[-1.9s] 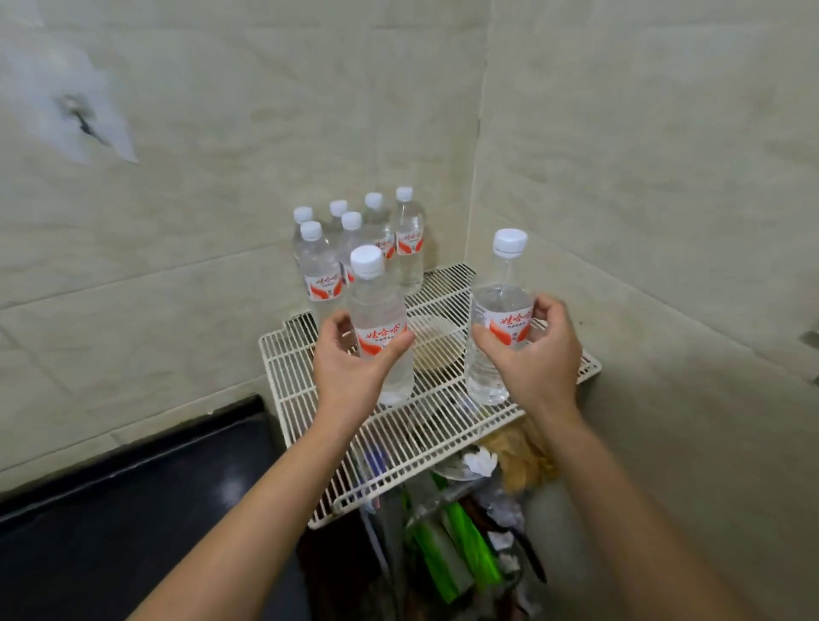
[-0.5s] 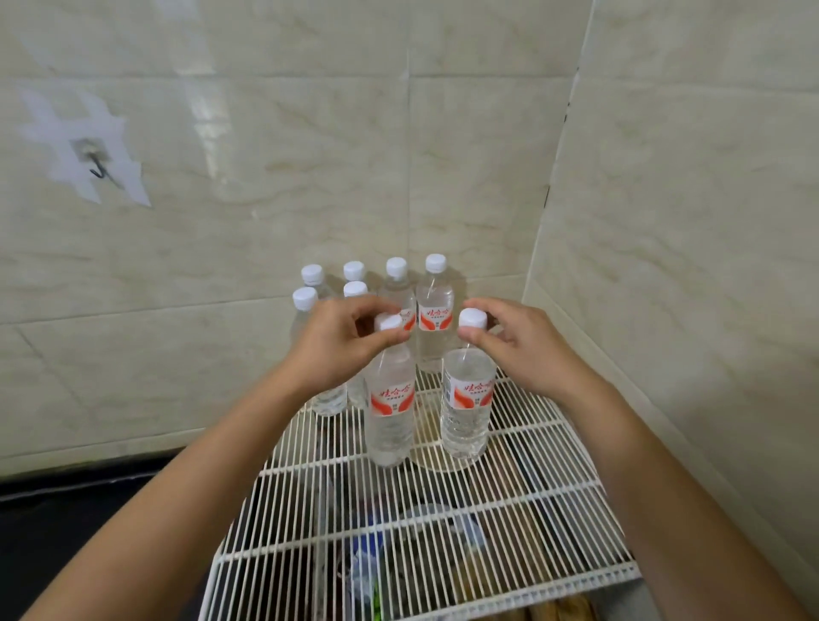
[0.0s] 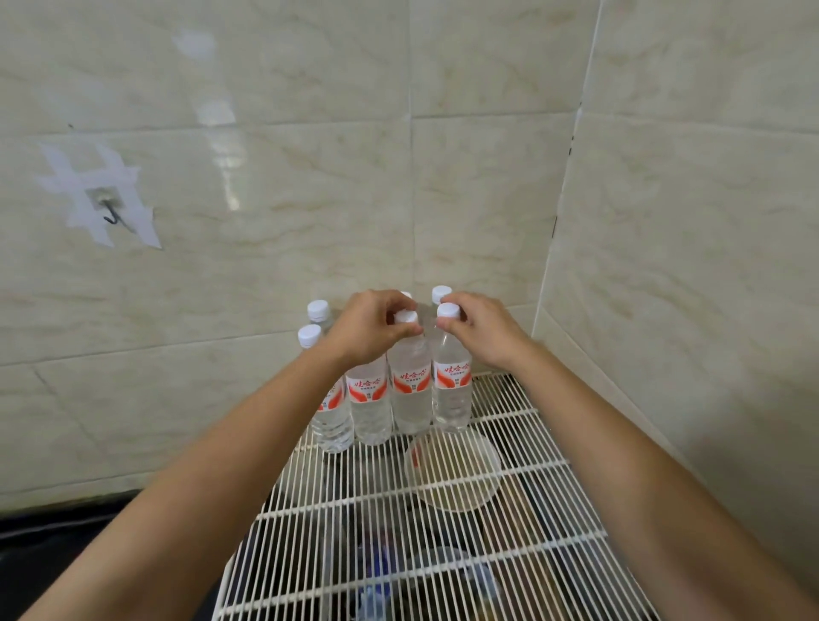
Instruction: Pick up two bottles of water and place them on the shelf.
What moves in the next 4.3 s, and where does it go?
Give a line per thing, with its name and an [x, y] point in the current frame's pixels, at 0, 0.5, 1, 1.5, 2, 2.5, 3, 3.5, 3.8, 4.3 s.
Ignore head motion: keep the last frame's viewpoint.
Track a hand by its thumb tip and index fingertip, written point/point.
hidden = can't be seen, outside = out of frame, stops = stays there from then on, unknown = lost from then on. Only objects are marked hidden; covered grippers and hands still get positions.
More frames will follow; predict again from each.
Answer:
left hand: [418, 327]/[413, 308] [386, 311]/[371, 278] [116, 565]/[54, 517] unknown
right hand: [439, 318]/[442, 301] [439, 303]/[451, 268] [228, 454]/[234, 401] outside unknown

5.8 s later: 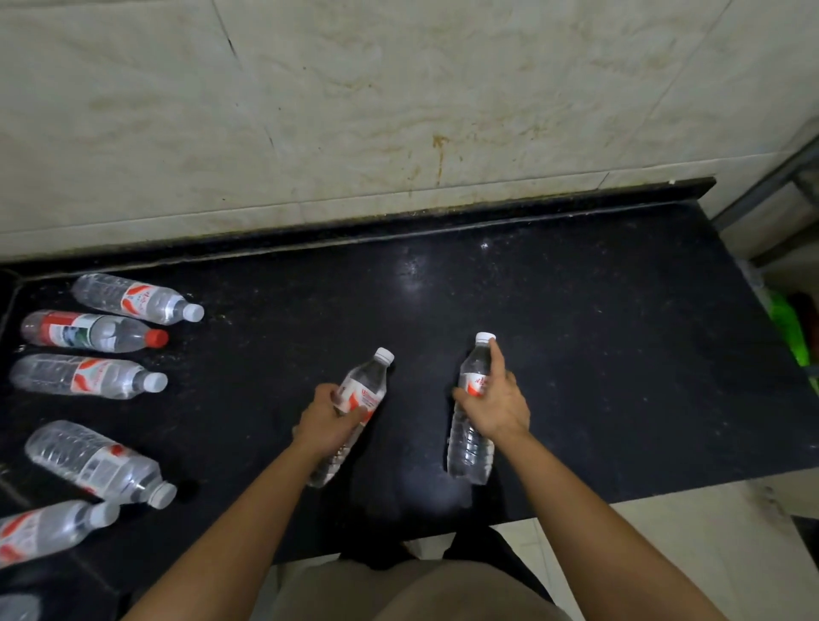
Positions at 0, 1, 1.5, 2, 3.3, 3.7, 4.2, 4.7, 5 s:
clear water bottle with white cap: [349, 415] [636, 382] outside outside outside outside outside outside outside
clear water bottle with white cap: [475, 410] [770, 480] outside outside outside outside outside outside outside
left hand: [366, 407]/[344, 397] [678, 389]/[638, 333] outside outside outside outside outside outside outside
right hand: [453, 389]/[496, 339] [731, 456]/outside outside outside outside outside outside outside outside

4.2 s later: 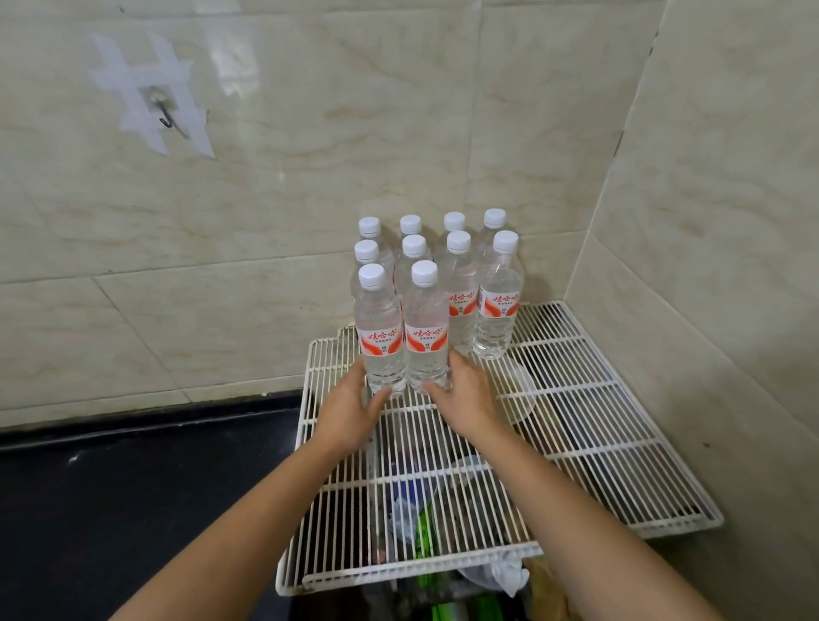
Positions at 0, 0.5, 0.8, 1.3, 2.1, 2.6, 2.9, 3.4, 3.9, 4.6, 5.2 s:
clear water bottle with white cap: [426, 330] [422, 313] stops
left hand: [394, 387]/[379, 357] [314, 369]/[275, 325] [131, 470]/[62, 435] unknown
right hand: [418, 384]/[437, 348] [403, 348]/[443, 290] [260, 440]/[280, 362] outside outside outside outside outside outside outside outside

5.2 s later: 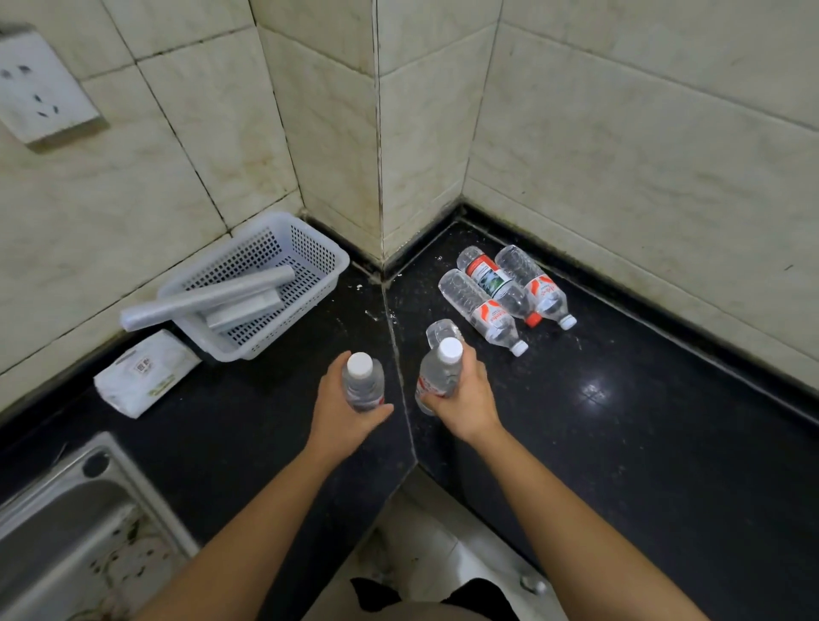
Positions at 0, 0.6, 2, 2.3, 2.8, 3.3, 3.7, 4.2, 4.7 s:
clear water bottle with white cap: [362, 383] [357, 362] hidden hidden hidden hidden hidden hidden hidden
left hand: [389, 411]/[351, 358] [377, 368]/[349, 344] unknown
right hand: [422, 395]/[450, 342] [428, 386]/[465, 355] unknown

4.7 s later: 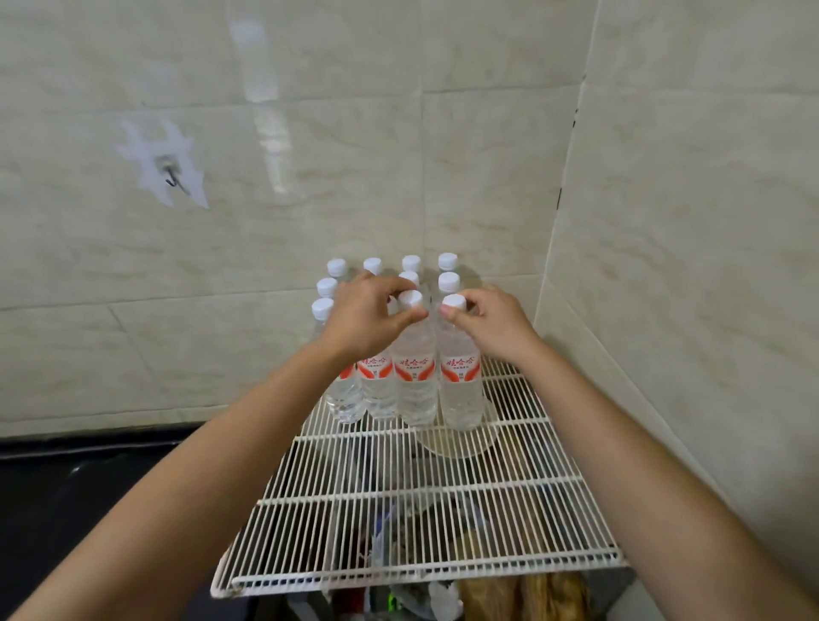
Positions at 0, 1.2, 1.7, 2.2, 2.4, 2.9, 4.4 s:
clear water bottle with white cap: [415, 362] [428, 349] stops
left hand: [424, 310]/[412, 292] [220, 387]/[182, 347] outside unknown
right hand: [441, 304]/[450, 313] [315, 359]/[330, 299] outside outside outside outside outside

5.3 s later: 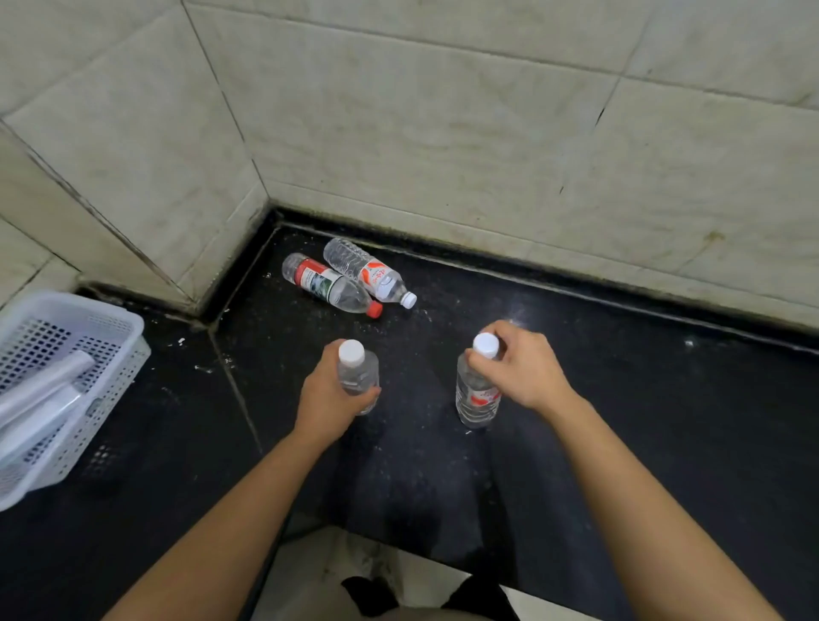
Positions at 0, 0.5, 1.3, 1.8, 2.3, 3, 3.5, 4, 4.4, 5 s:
clear water bottle with white cap: [358, 376] [353, 379] [446, 402] outside hidden hidden outside outside outside outside
clear water bottle with white cap: [479, 382] [485, 398] [582, 504] outside hidden hidden hidden hidden outside outside
left hand: [380, 391]/[352, 347] [375, 409]/[327, 335] [476, 401]/[460, 364] outside unknown
right hand: [469, 354]/[480, 347] [451, 422]/[476, 359] [581, 462]/[610, 469] outside unknown

